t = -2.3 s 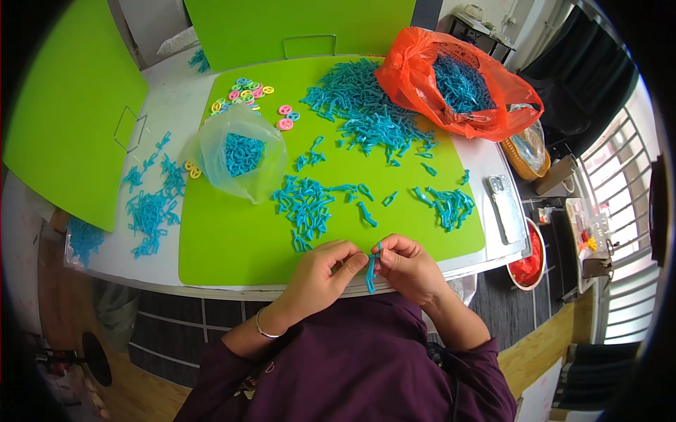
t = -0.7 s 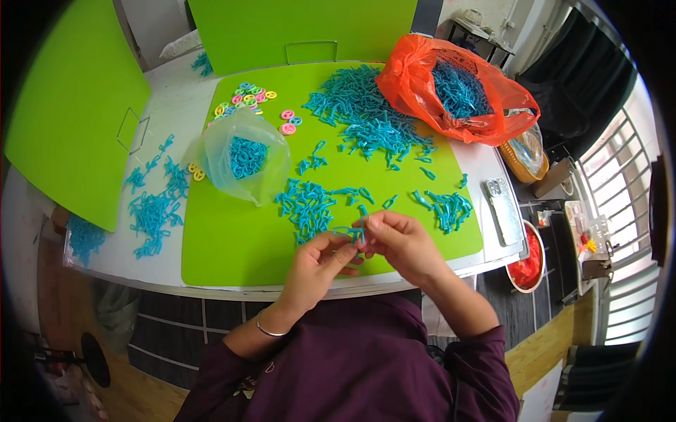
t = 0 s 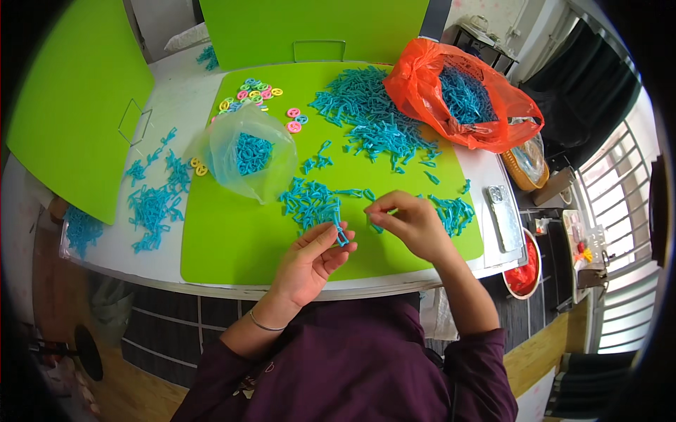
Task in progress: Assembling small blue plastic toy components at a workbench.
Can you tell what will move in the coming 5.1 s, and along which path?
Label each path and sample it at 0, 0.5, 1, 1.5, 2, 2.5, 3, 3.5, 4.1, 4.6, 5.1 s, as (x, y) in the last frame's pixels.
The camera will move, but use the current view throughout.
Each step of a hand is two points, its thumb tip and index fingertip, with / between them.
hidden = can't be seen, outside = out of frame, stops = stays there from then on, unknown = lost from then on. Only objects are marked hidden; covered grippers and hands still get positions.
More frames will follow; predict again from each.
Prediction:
blue plastic toy frame assembly: (340, 233) (356, 232) (354, 243) (344, 249) (202, 219) (188, 220) (308, 235) (221, 205) hidden hidden hidden
blue plastic toy frame assembly: hidden hidden hidden hidden hidden hidden (413, 166) (422, 164) (357, 232) (347, 242) (356, 251)
left hand: (327, 229)/(340, 224) (345, 240)/(354, 232) (348, 251)/(349, 245) (349, 259)/(349, 236) (220, 217)/(222, 206) (178, 219)/(203, 206) (287, 229)/(319, 225) (226, 214)/(231, 199) (340, 250)/(340, 229) (346, 240)/(358, 234) (353, 247)/(366, 243)
right hand: (377, 217)/(372, 210) (374, 241)/(368, 239) (369, 254)/(364, 253) (359, 258)/(354, 251) (410, 188)/(404, 180) (417, 161)/(416, 152) (421, 168)/(423, 163) (425, 170)/(425, 162) (373, 241)/(376, 228) (381, 195)/(377, 187) (386, 234)/(390, 224)

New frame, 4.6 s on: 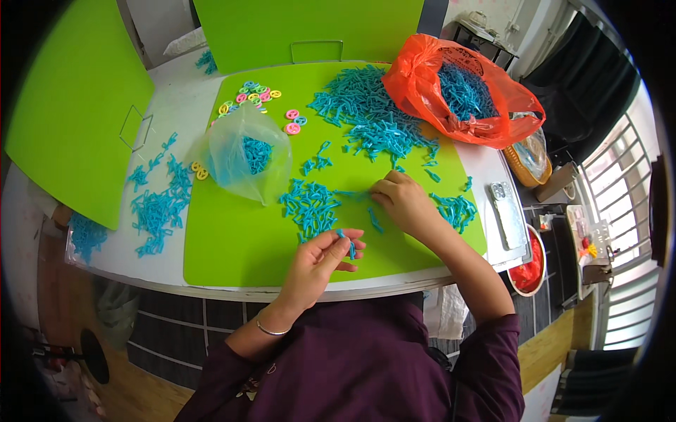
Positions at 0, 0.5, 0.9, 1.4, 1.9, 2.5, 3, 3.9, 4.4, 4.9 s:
blue plastic toy frame assembly: (346, 243) (355, 251) (361, 256) (367, 258) (370, 261) (370, 246) (365, 261) (363, 257) (353, 247) (350, 236)
left hand: (345, 240)/(358, 234) (353, 247)/(366, 243) (358, 251)/(372, 250) (362, 256)/(375, 257) (364, 257)/(380, 261) (365, 255)/(375, 239) (362, 257)/(378, 236) (351, 251)/(369, 252) (341, 246)/(355, 243) (340, 237)/(351, 232)
right hand: (380, 195)/(376, 186) (385, 234)/(389, 223) (381, 242)/(384, 235) (383, 249)/(389, 243) (389, 256)/(398, 250) (383, 246)/(389, 242) (379, 249)/(384, 241) (374, 246)/(369, 233) (412, 162)/(413, 154) (389, 220)/(392, 214)

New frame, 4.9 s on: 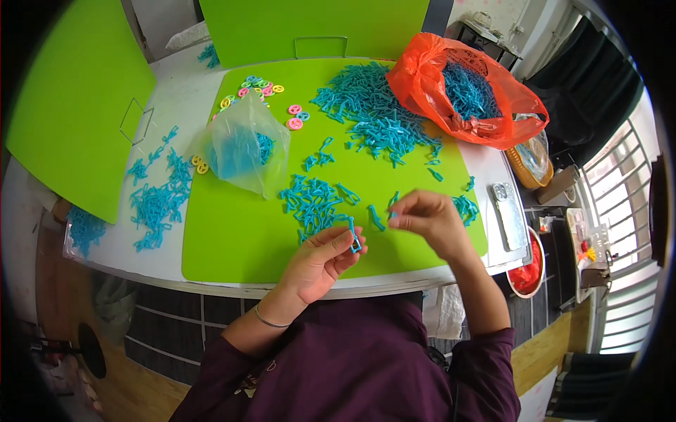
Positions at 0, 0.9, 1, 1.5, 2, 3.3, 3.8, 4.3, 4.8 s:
blue plastic toy frame assembly: (353, 234) (362, 236) (362, 236) (356, 239) (358, 240) (362, 258) (353, 257) (358, 240) (369, 250)
left hand: (342, 234)/(354, 230) (350, 241)/(357, 233) (351, 240)/(358, 233) (354, 249)/(354, 242) (356, 254)/(356, 246) (346, 244)/(353, 238) (334, 251)/(338, 246) (331, 235)/(339, 232) (345, 242)/(353, 238)
right hand: (393, 219)/(396, 213) (376, 250)/(378, 245) (375, 251)/(378, 246) (369, 257)/(371, 253) (369, 262)/(372, 258) (373, 263)/(363, 262) (365, 150)/(363, 145) (372, 206)/(365, 202) (384, 234)/(378, 231)

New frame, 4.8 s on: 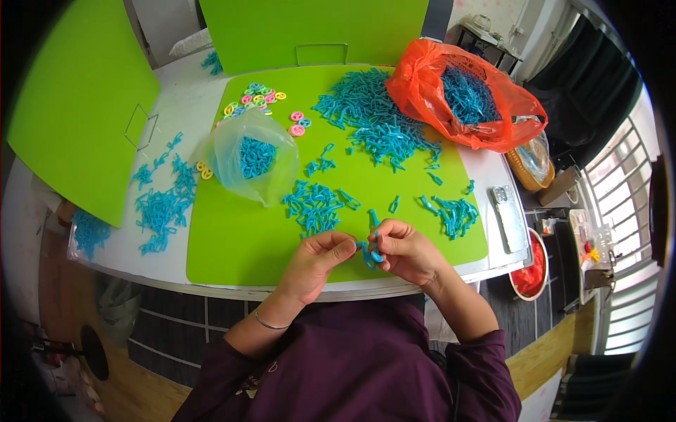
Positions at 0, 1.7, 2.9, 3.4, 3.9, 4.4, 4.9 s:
blue plastic toy frame assembly: (369, 253) (357, 279) hidden hidden hidden hidden hidden
blue plastic forked toy part: (374, 217) (374, 217) (377, 220) (364, 232) (366, 228) (376, 238) (372, 223)
blue plastic loop part: (394, 205) (394, 205) (399, 225) (398, 237) (388, 241) (385, 236) (381, 228)
left hand: (345, 245)/(352, 242) (351, 272)/(349, 267) (370, 241)/(377, 226) (342, 227)/(349, 217) (355, 239)/(351, 227) (368, 255)/(365, 245) (371, 245)/(374, 224)
right hand: (383, 238)/(377, 234) (365, 266)/(366, 264) (405, 232)/(403, 223) (403, 243)/(404, 234) (395, 250)/(400, 241) (393, 246)/(396, 240) (389, 235)/(386, 230)

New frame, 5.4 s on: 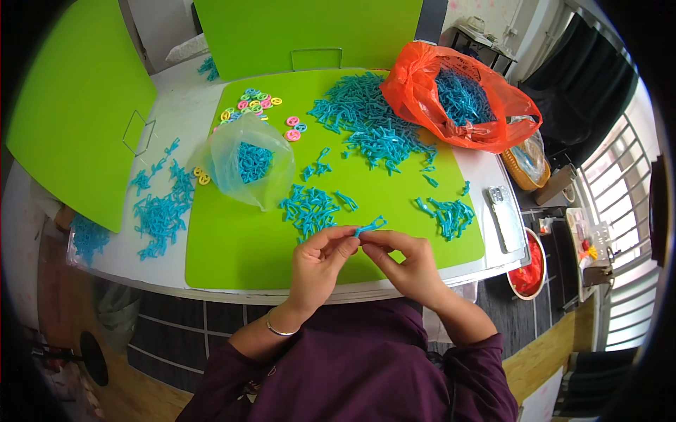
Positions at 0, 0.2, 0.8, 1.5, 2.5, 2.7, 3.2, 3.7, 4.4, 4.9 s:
blue plastic forked toy part: (370, 226) (355, 223) (373, 243) (375, 253) (370, 252) (371, 257) (370, 257) (370, 269) (356, 243) (346, 237)
blue plastic toy handlebar: hidden hidden hidden (391, 171) (380, 243) (377, 243) (375, 254) (373, 260) (357, 218) (344, 214)
tiny blue plastic toy seat: hidden hidden hidden hidden (365, 191) (365, 191) (365, 191) (365, 191) (365, 191) (371, 211)
left hand: (349, 239)/(354, 230) (334, 233)/(339, 226) (353, 248)/(359, 241) (355, 252)/(364, 249) (356, 253)/(360, 247) (357, 254)/(360, 248) (362, 266)/(361, 264) (364, 270)/(361, 268) (342, 243)/(354, 243) (338, 237)/(347, 231)
right hand: (372, 246)/(368, 234) (388, 185)/(382, 174) (383, 198)/(379, 186) (384, 176)/(384, 168) (385, 243)/(375, 237) (383, 242)/(374, 238) (381, 253)/(378, 252) (377, 265)/(378, 264) (369, 196)/(368, 191) (378, 212)/(375, 204)

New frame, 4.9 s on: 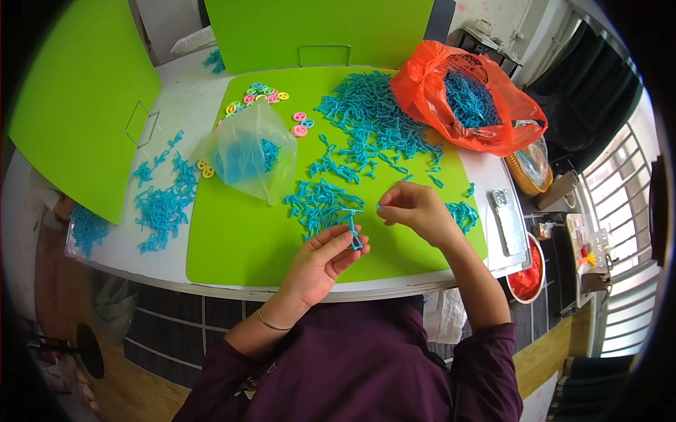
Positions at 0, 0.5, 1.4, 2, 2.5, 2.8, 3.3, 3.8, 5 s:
blue plastic forked toy part: (354, 234) (362, 235) (365, 237) (363, 243) (323, 236) (198, 215) hidden hidden hidden
blue plastic toy handlebar: (352, 211) (357, 214) (361, 225) (372, 244) hidden hidden hidden hidden hidden
tiny blue plastic toy seat: (379, 209) (380, 241) (377, 243) (371, 254) hidden hidden hidden hidden hidden
blue plastic loop part: hidden hidden hidden (417, 192) (417, 192) (417, 192) (408, 177) (402, 204) (379, 187)
blue plastic forked toy part: hidden hidden hidden hidden hidden hidden hidden (347, 190) (369, 194)
left hand: (344, 234)/(354, 228) (349, 235)/(358, 224) (354, 242)/(359, 232) (354, 250)/(355, 244) (340, 246)/(336, 223) (215, 214)/(209, 202) (177, 214)/(164, 186) (343, 205)/(346, 192) (369, 193)/(372, 189)
right hand: (385, 211)/(382, 203) (382, 243)/(379, 231) (383, 243)/(378, 238) (376, 254)/(375, 252) (366, 261)/(354, 249) (394, 230)/(386, 221) (405, 176)/(408, 170) (414, 209)/(410, 201) (393, 195)/(390, 185)

